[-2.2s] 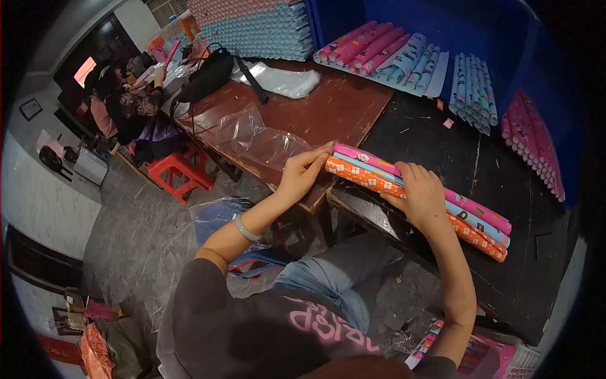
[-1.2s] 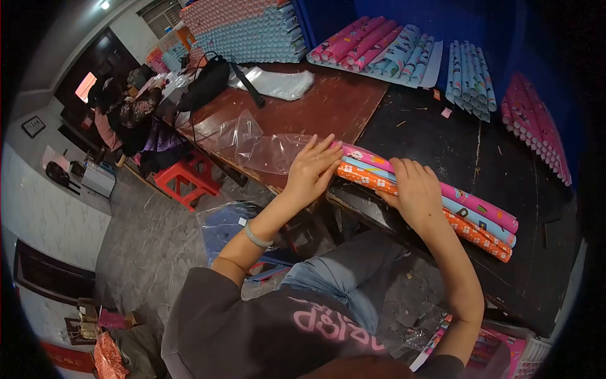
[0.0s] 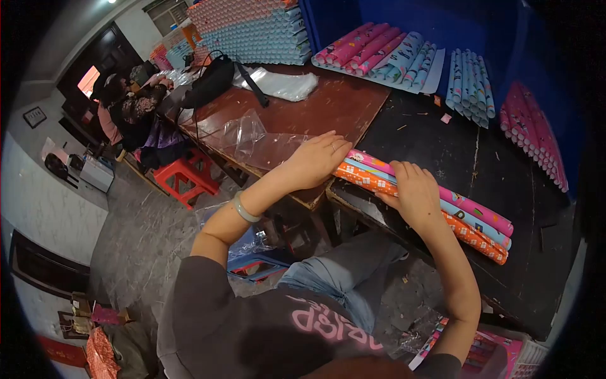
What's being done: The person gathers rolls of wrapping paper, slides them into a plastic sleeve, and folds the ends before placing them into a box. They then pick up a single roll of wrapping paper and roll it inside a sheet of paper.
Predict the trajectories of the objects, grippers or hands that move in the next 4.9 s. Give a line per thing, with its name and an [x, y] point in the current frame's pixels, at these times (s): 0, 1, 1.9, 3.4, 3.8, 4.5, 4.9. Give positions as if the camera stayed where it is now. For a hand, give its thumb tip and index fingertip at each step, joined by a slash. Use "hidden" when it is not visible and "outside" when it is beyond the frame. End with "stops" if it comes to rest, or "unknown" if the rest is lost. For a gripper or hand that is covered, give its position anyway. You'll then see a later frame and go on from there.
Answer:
bundle of three wrapping paper rolls (pink, blue, orange): [424, 201] [432, 208] [413, 200] [407, 180] [414, 190] [420, 191] [413, 189]
clear plastic sleeve: [270, 148] [312, 146] [322, 151] [406, 180] [425, 198] [430, 204] [421, 199]
left hand: [335, 164]/[350, 143] [362, 194]/[375, 169] [383, 205]/[404, 173] [444, 245]/[463, 216] [451, 254]/[482, 209] [422, 220]/[440, 177] [403, 211]/[431, 171]
right hand: [383, 194]/[395, 164] [384, 203]/[397, 172] [525, 244]/[509, 226] [493, 255]/[488, 231] [497, 267]/[503, 247] [523, 284]/[528, 278] [500, 281]/[498, 271]

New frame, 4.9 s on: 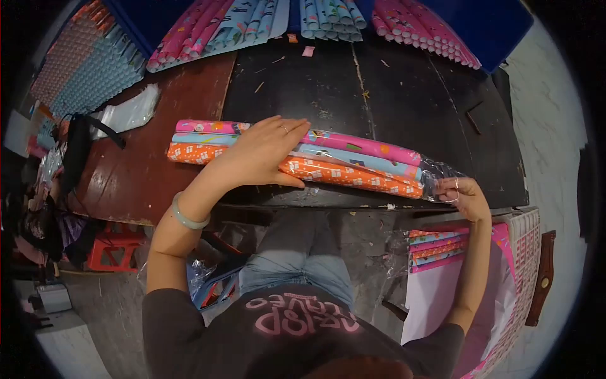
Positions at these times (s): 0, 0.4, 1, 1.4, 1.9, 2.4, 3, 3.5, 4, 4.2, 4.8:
bundle of three wrapping paper rolls (pink, blue, orange): [295, 155] [297, 144] [296, 144] [302, 138] [298, 143] [301, 148] [307, 150] stops
clear plastic sleeve: [312, 157] [317, 148] [315, 146] [315, 142] [316, 145] [318, 152] stops
left hand: [298, 184]/[307, 124] [308, 173]/[311, 123] [305, 176]/[303, 118] [308, 170]/[305, 118] [308, 171]/[307, 116] [309, 173]/[309, 118] [312, 185]/[315, 129] stops
right hand: [448, 193]/[442, 184] [439, 180]/[432, 184] [425, 190]/[429, 185] [431, 179]/[433, 176] [427, 187]/[429, 180] [424, 197]/[424, 187] [432, 214]/[434, 213] [432, 219]/[435, 213] [438, 214]/[440, 210] [436, 209]/[437, 203] [432, 211]/[435, 205]

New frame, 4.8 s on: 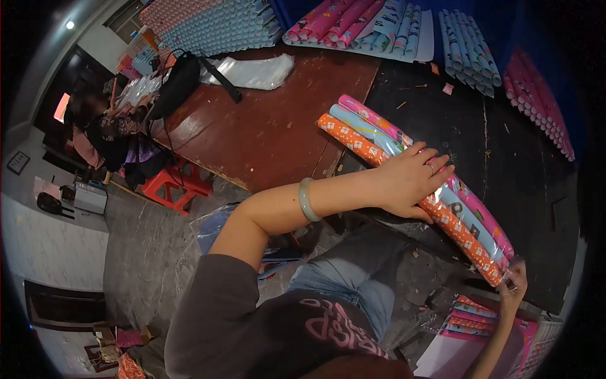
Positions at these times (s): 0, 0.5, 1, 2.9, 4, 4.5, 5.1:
right hand: [499, 281]/[503, 277] [500, 280]/[504, 276] [504, 275]/[508, 270] [510, 264]/[514, 261] [509, 255]/[513, 249] [510, 260]/[512, 254] [510, 260]/[512, 252]

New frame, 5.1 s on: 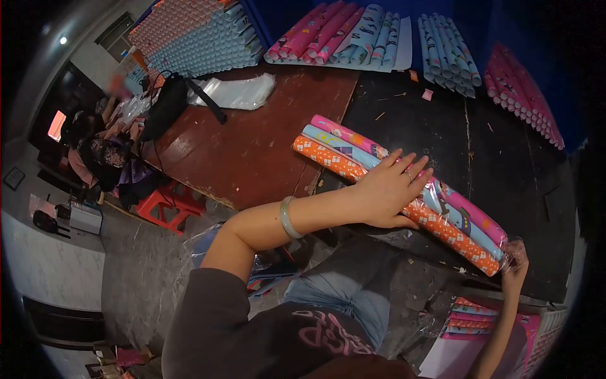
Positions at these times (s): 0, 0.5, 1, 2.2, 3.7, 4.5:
right hand: [503, 258]/[505, 250] [503, 260]/[505, 252] [503, 264]/[502, 254] [503, 262]/[502, 249] [501, 259]/[501, 247] [507, 247]/[507, 244]

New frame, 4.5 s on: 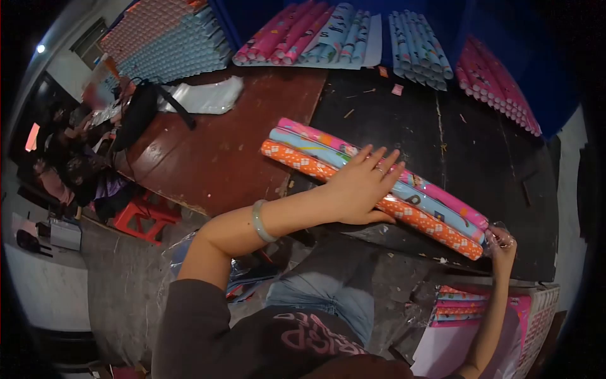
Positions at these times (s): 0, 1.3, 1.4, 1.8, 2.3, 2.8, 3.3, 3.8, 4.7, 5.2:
bundle of three wrapping paper rolls (pink, blue, orange): [383, 185] [381, 185] [380, 187] [380, 186] [383, 180] [383, 181] [381, 182] [379, 189] [409, 225] [430, 244]
clear plastic sleeve: [397, 191] [395, 192] [394, 194] [394, 193] [396, 188] [395, 189] [394, 190] [393, 197] [430, 243] [440, 254]
left hand: [390, 217]/[399, 163] [390, 218]/[399, 163] [390, 219]/[401, 164] [389, 218]/[400, 163] [390, 220]/[398, 164] [390, 221]/[399, 164] [389, 220]/[399, 165] [387, 220]/[399, 165] [374, 243]/[412, 188] [353, 177]/[369, 145]
right hand: [487, 234]/[487, 231] [484, 244]/[484, 246] [482, 244]/[482, 246] [481, 242]/[481, 243] [487, 256]/[490, 252] [485, 249]/[486, 254] [476, 260]/[478, 264] [471, 258]/[470, 269] [476, 311]/[477, 309] [501, 313]/[503, 262]

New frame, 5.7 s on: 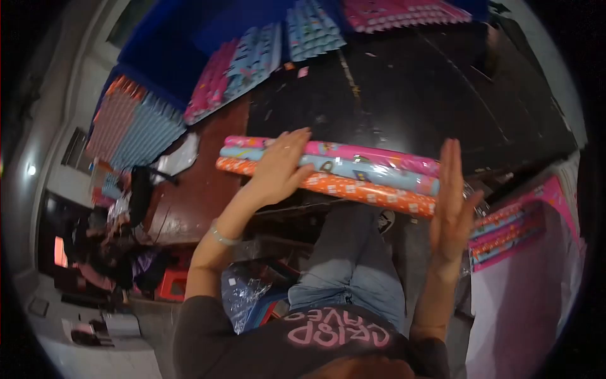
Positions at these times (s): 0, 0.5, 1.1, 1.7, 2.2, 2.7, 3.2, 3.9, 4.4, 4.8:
bundle of three wrapping paper rolls (pink, blue, orange): [331, 171] [326, 170] [305, 179] [323, 189] [342, 199] [375, 230] [465, 316] [496, 274] [511, 265] [510, 263]
clear plastic sleeve: [352, 174] [340, 174] [322, 189] [344, 206] [362, 213] [384, 247] [456, 325] [486, 279] [503, 269] [502, 268]
left hand: [310, 166]/[306, 134] [322, 171]/[316, 137] [336, 240]/[340, 183] [305, 212]/[329, 198] [312, 205]/[330, 191] [385, 265]/[394, 250] [449, 340]/[451, 336] [453, 292]/[455, 288] [439, 284]/[439, 282] [437, 274]/[439, 272]
right hand: [457, 189]/[448, 145] [466, 201]/[454, 150] [512, 239]/[483, 176] [457, 257]/[459, 253] [421, 264]/[426, 265] [420, 343]/[420, 344] [392, 378]/[395, 373] [443, 296]/[443, 294] [474, 282]/[470, 278] [474, 284]/[467, 283]

